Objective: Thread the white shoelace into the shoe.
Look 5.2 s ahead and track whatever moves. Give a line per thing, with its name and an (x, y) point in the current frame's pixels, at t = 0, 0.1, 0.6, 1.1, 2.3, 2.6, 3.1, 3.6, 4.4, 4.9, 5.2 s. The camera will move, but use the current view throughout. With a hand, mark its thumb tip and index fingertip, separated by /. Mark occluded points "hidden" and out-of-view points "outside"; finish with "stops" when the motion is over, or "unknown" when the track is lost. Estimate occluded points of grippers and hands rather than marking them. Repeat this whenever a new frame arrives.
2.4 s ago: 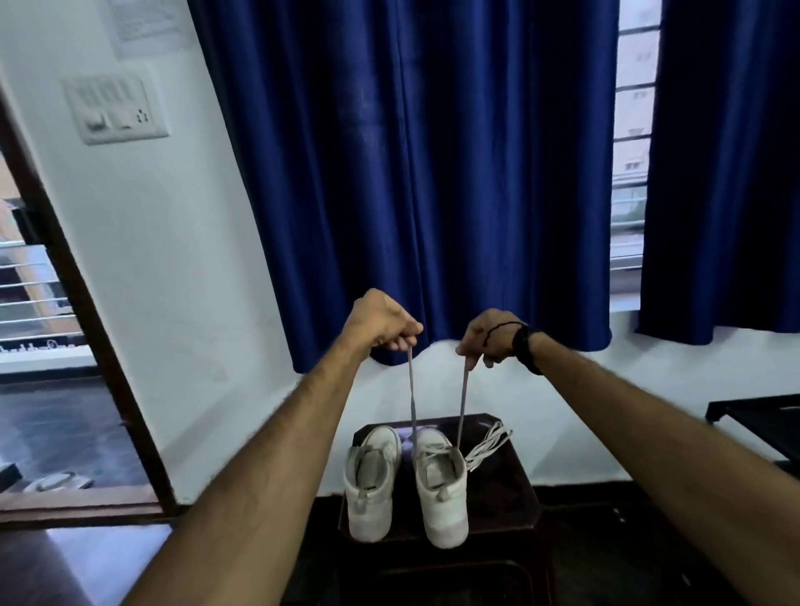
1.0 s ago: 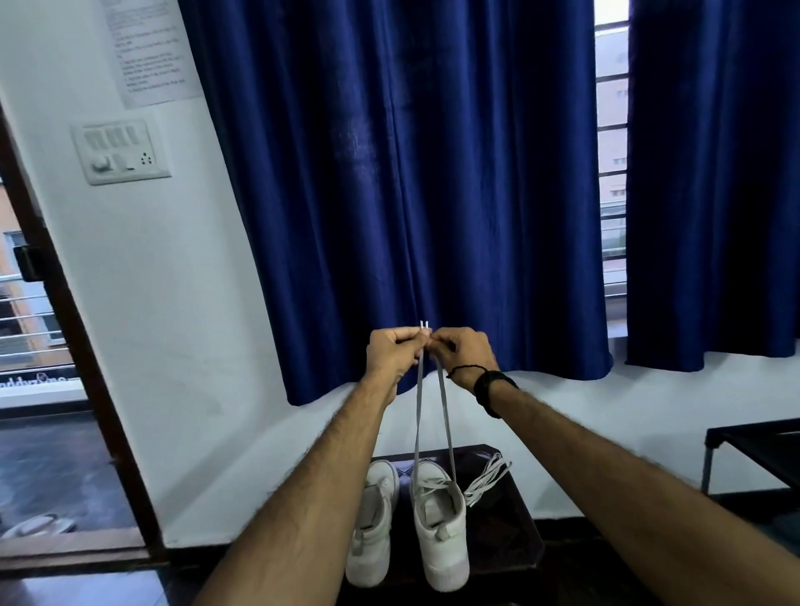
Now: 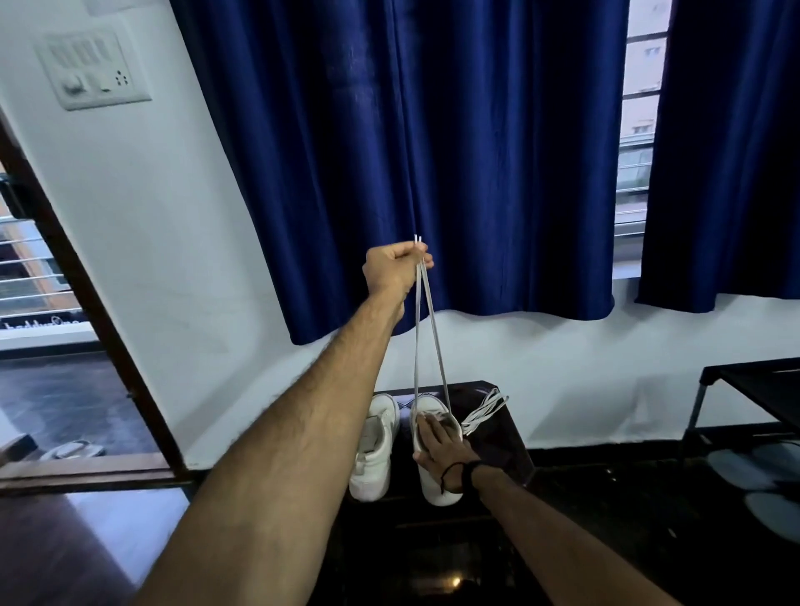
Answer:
white shoelace: (430, 327) (431, 328) (419, 331) (437, 366) (436, 392) (430, 396) (432, 397) (442, 416) (423, 416) (424, 415) (430, 414)
left hand: (419, 254)/(424, 250) (419, 254)/(424, 249) (413, 257)/(415, 254) (355, 351)/(351, 358) (441, 378)/(436, 384) (439, 373)/(432, 382) (426, 426)/(424, 429) (429, 432)/(431, 424) (423, 430)/(427, 425) (434, 429)/(428, 422) (431, 429)/(427, 420)
right hand: (415, 453)/(420, 415) (416, 455)/(421, 417) (430, 332)/(400, 353) (430, 349)/(424, 354) (445, 390)/(443, 383) (423, 393)/(425, 383) (434, 383)/(433, 385) (451, 420)/(453, 424) (438, 430)/(440, 422) (437, 431)/(438, 415) (448, 405)/(445, 388)

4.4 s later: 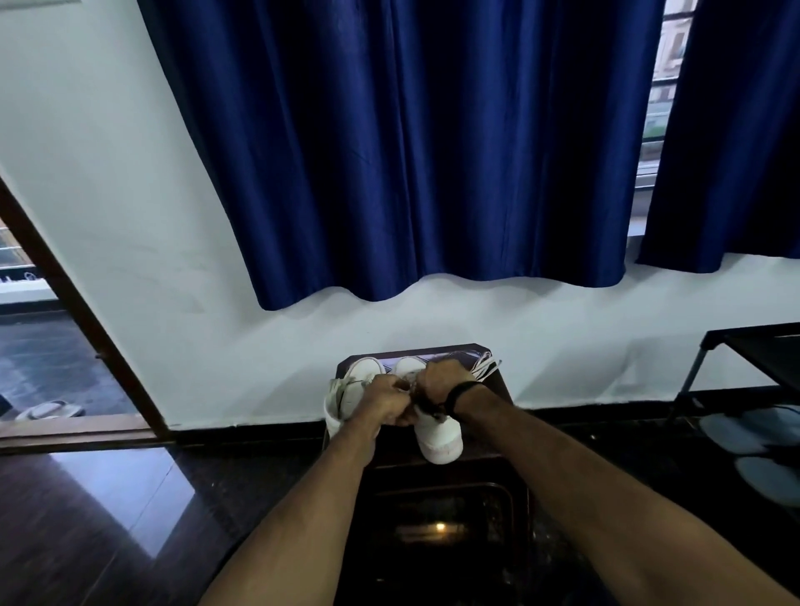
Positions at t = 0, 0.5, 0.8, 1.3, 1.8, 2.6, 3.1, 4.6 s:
white sneaker (right foot): (434, 415) (435, 414) (434, 413) (432, 409) (413, 405) stops
white sneaker (left foot): (350, 400) (350, 400) (350, 400) (350, 400) (355, 416) (372, 406) (360, 410) (360, 410)
white shoelace: (484, 367) (484, 367) (484, 367) (484, 367) (484, 367) (496, 355) (462, 359) (522, 331)
left hand: (411, 397)/(415, 392) (423, 396)/(416, 389) (420, 396)/(415, 387) (422, 388)/(411, 381) (351, 402)/(336, 418) (365, 394)/(353, 385) (443, 352)/(438, 349) (409, 279)/(412, 278)
right hand: (427, 397)/(429, 389) (426, 399)/(427, 381) (438, 371)/(435, 352) (436, 380)/(454, 371) (415, 391)/(433, 381) (460, 394)/(457, 387) (451, 343)/(454, 349) (409, 296)/(402, 294)

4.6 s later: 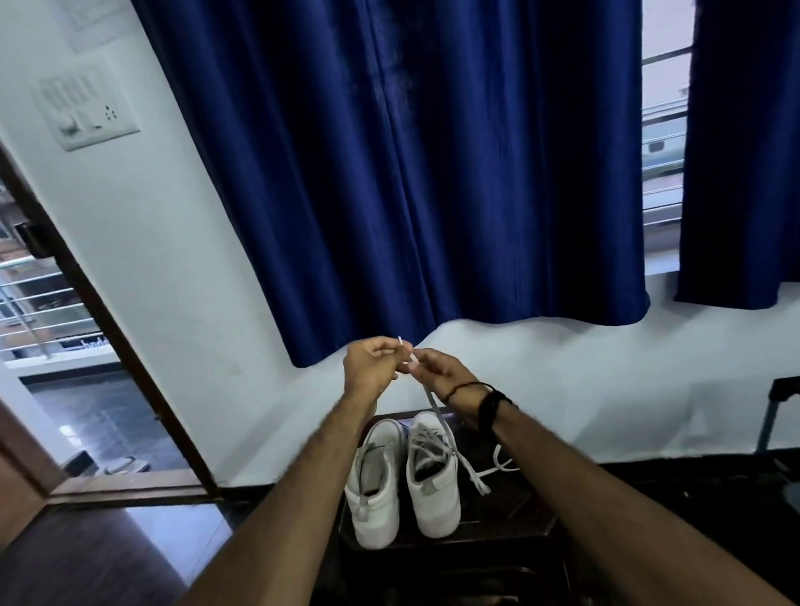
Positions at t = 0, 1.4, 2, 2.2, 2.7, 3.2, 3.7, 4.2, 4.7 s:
white shoelace: (458, 450) (456, 459) (472, 454) (473, 452) (438, 461) (441, 469) (444, 476) (356, 445) (441, 452)
left hand: (408, 349)/(410, 348) (366, 479)/(368, 458) (357, 483)/(366, 455) (358, 489)/(366, 457) (358, 498)/(364, 459) (356, 498)/(361, 455) (354, 490)/(354, 440) (358, 478)/(352, 432) (352, 473)/(353, 438)
right hand: (407, 368)/(403, 364) (384, 443)/(383, 446) (381, 434)/(379, 437) (375, 438)/(374, 439) (376, 430)/(370, 437) (375, 428)/(370, 437) (370, 440)/(355, 439) (375, 439)/(355, 423) (375, 445)/(378, 435)

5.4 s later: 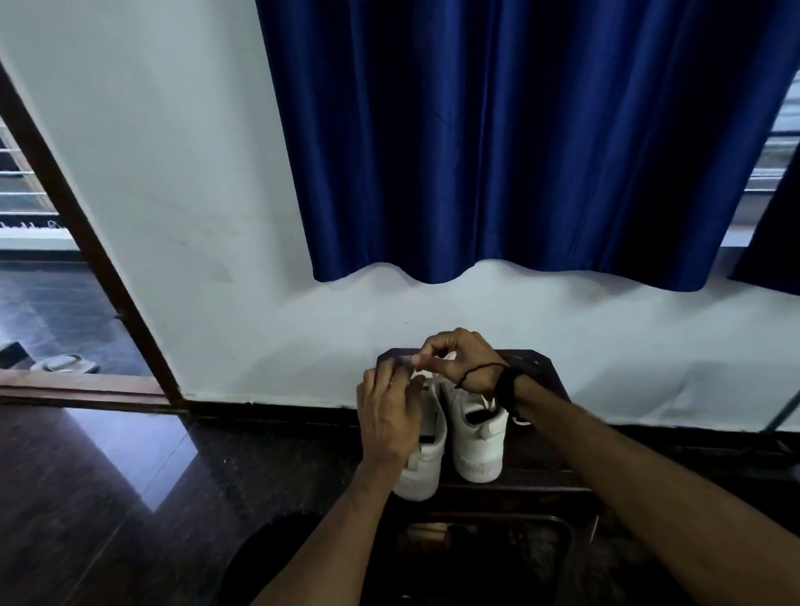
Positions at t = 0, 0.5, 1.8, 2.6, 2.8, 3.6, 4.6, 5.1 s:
white shoelace: (431, 376) (506, 385) (520, 292) (466, 292) (464, 328) (422, 380) (426, 351) (424, 352)
left hand: (414, 377)/(412, 364) (390, 383)/(391, 382) (529, 285)/(557, 307) (350, 245)/(374, 263) (416, 275)/(419, 294) (449, 356)/(434, 369) (438, 392)/(436, 396) (431, 389)/(439, 386)
right hand: (410, 355)/(419, 370) (417, 345)/(437, 362) (489, 195)/(472, 205) (574, 293)/(568, 313) (519, 270)/(518, 275) (446, 363)/(433, 352) (454, 366)/(445, 368) (453, 371)/(452, 360)

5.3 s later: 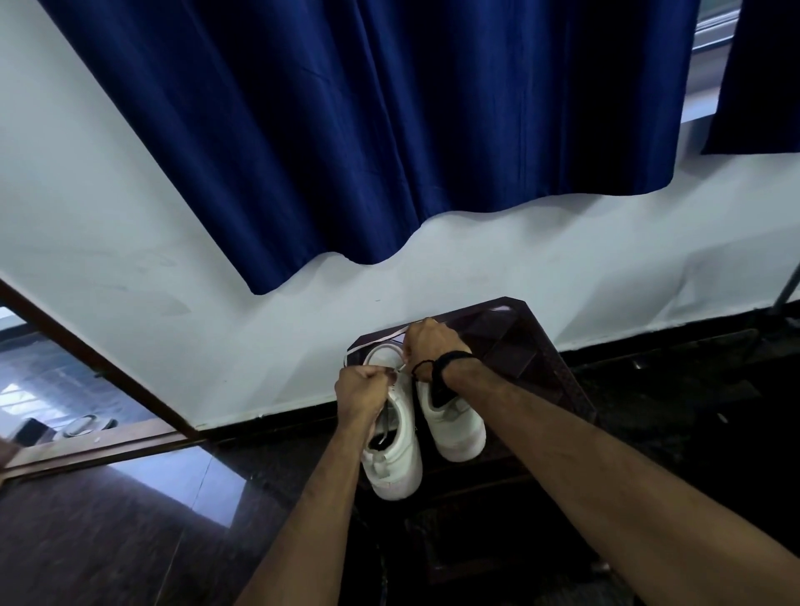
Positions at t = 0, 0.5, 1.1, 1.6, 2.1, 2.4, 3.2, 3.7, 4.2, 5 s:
white sneaker (left foot): (391, 425) (390, 426) (385, 431) (381, 430) (383, 439) (377, 439) (384, 454) stops
white shoelace: (378, 340) (379, 341) (375, 344) (371, 358) (370, 362) (366, 365) (374, 372) (369, 377) (367, 382) (360, 390)
left hand: (392, 377)/(399, 371) (381, 378)/(395, 377) (385, 379)/(390, 375) (345, 362)/(352, 353) (353, 388)/(359, 377) (341, 382)/(346, 379) (362, 342)/(365, 344) (366, 341)/(368, 336) (361, 342)/(364, 339) (356, 345)/(360, 344)
right hand: (414, 353)/(412, 340) (406, 358)/(405, 355) (382, 373)/(396, 371) (380, 390)/(389, 371) (389, 428)/(385, 425) (354, 423)/(352, 423) (377, 347)/(380, 341) (373, 346)/(386, 317) (362, 346)/(376, 311) (364, 356)/(372, 322)

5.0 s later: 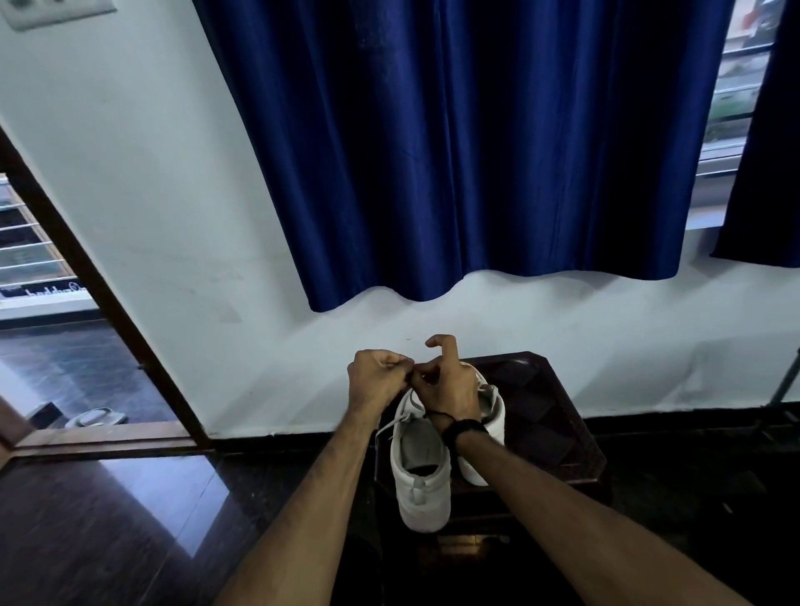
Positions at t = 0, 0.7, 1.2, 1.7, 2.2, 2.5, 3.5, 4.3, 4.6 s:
white sneaker (left foot): (420, 462) (420, 462) (419, 460) (412, 445) (410, 439) stops
white shoelace: (408, 402) (409, 399) (408, 376) (411, 350) (392, 265) (385, 287) (330, 418) (338, 466) (386, 381)
left hand: (409, 364)/(413, 364) (408, 369)/(402, 374) (382, 354)/(396, 359) (392, 306)/(401, 311) (342, 119)/(360, 126) (334, 170)/(349, 176) (258, 370)/(242, 358) (375, 357)/(374, 391) (374, 324)/(385, 352)
right hand: (415, 375)/(426, 348) (419, 373)/(416, 377) (398, 433)/(411, 416) (396, 446)/(391, 410) (397, 436)/(390, 397) (395, 423)/(426, 377) (376, 412)/(382, 430) (397, 467)/(399, 437) (396, 469)/(392, 445)

